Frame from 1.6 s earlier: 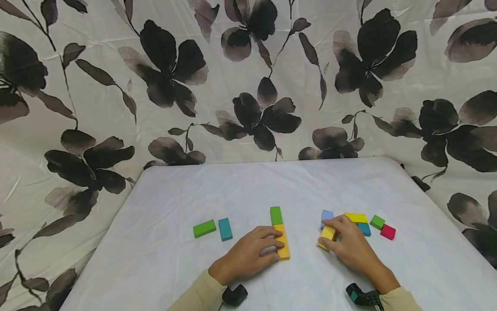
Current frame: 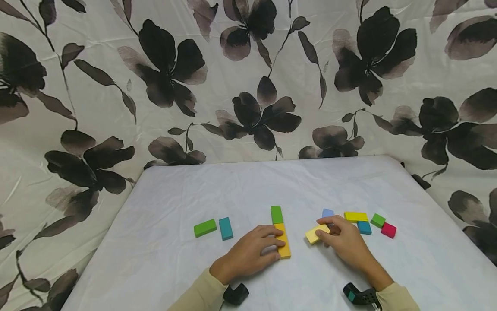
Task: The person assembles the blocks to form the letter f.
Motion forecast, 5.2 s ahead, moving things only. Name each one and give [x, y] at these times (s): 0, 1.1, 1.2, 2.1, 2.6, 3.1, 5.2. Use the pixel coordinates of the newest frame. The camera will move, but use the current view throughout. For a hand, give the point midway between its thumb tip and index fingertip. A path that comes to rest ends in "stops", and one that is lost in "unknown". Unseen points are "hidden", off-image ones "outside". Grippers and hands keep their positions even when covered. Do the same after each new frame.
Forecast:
pale yellow rectangular block: [318, 234] [305, 213] [304, 212] [301, 205] [299, 204] [297, 205] [291, 208]
right hand: [308, 226] [297, 208] [296, 207] [294, 202] [292, 200] [291, 200] [286, 205]

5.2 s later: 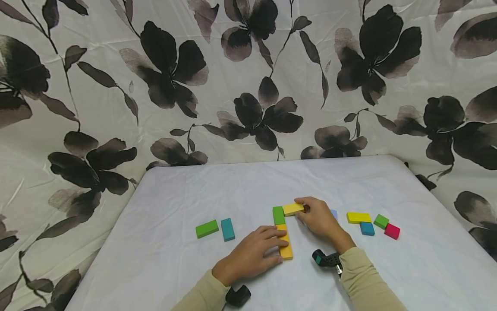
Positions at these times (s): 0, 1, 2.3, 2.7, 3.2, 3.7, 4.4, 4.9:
right hand: [288, 206] [288, 208] [290, 208] [289, 215] [285, 225] [283, 235] [280, 239] [277, 241]

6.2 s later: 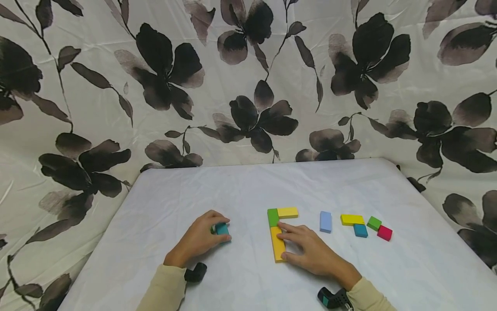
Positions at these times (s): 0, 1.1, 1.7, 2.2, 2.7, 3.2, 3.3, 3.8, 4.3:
teal rectangular block: [223, 231] [223, 229] [224, 228] [226, 229] [229, 225] [234, 221] [235, 220] [243, 212] [245, 212]
left hand: [224, 228] [224, 222] [224, 219] [225, 218] [228, 215] [231, 211] [231, 211] [237, 205] [240, 206]

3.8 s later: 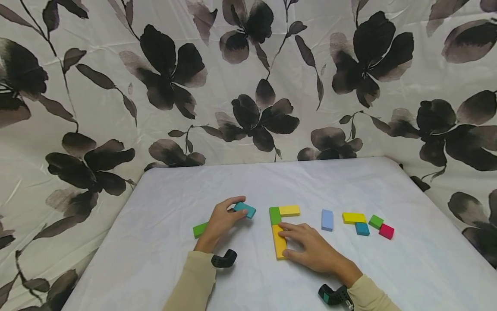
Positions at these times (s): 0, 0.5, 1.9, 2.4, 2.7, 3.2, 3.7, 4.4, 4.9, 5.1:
teal rectangular block: [245, 210] [247, 210] [254, 212] [256, 211] [256, 212] stops
left hand: [239, 203] [242, 205] [251, 209] [252, 209] stops

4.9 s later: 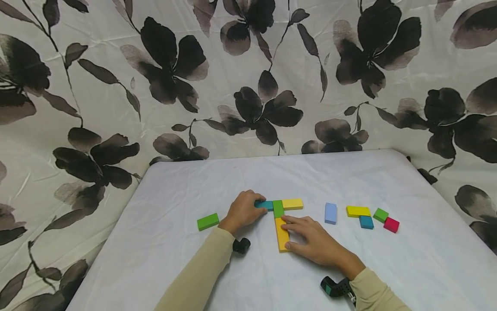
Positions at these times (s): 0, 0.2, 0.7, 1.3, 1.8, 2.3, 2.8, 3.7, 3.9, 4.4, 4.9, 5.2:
long green rectangular block: [208, 222] [208, 222] [208, 222] [208, 222] [208, 222] [208, 222] [208, 222] [210, 220] [210, 221] [211, 220] [214, 217] [214, 214]
left hand: [259, 204] [259, 204] [243, 201] [219, 201] [207, 205] [207, 211] [207, 214] [206, 218] [207, 217] [208, 218] [211, 212] [212, 207]

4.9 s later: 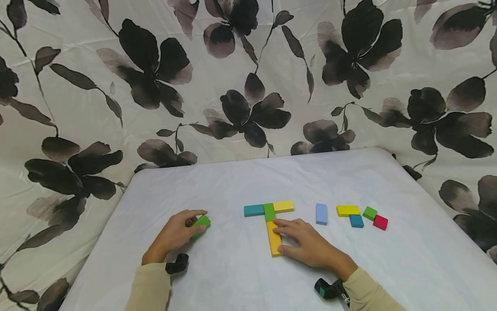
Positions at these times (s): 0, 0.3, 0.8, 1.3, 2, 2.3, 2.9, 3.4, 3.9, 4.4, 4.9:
long green rectangular block: [200, 226] [201, 222] [216, 213] [231, 210] [239, 202] [242, 200] [248, 195] [254, 194] [258, 191] [262, 191] [265, 192]
left hand: [200, 219] [201, 214] [214, 204] [228, 199] [235, 194] [238, 193] [243, 189] [247, 189] [250, 188] [254, 186] [257, 187]

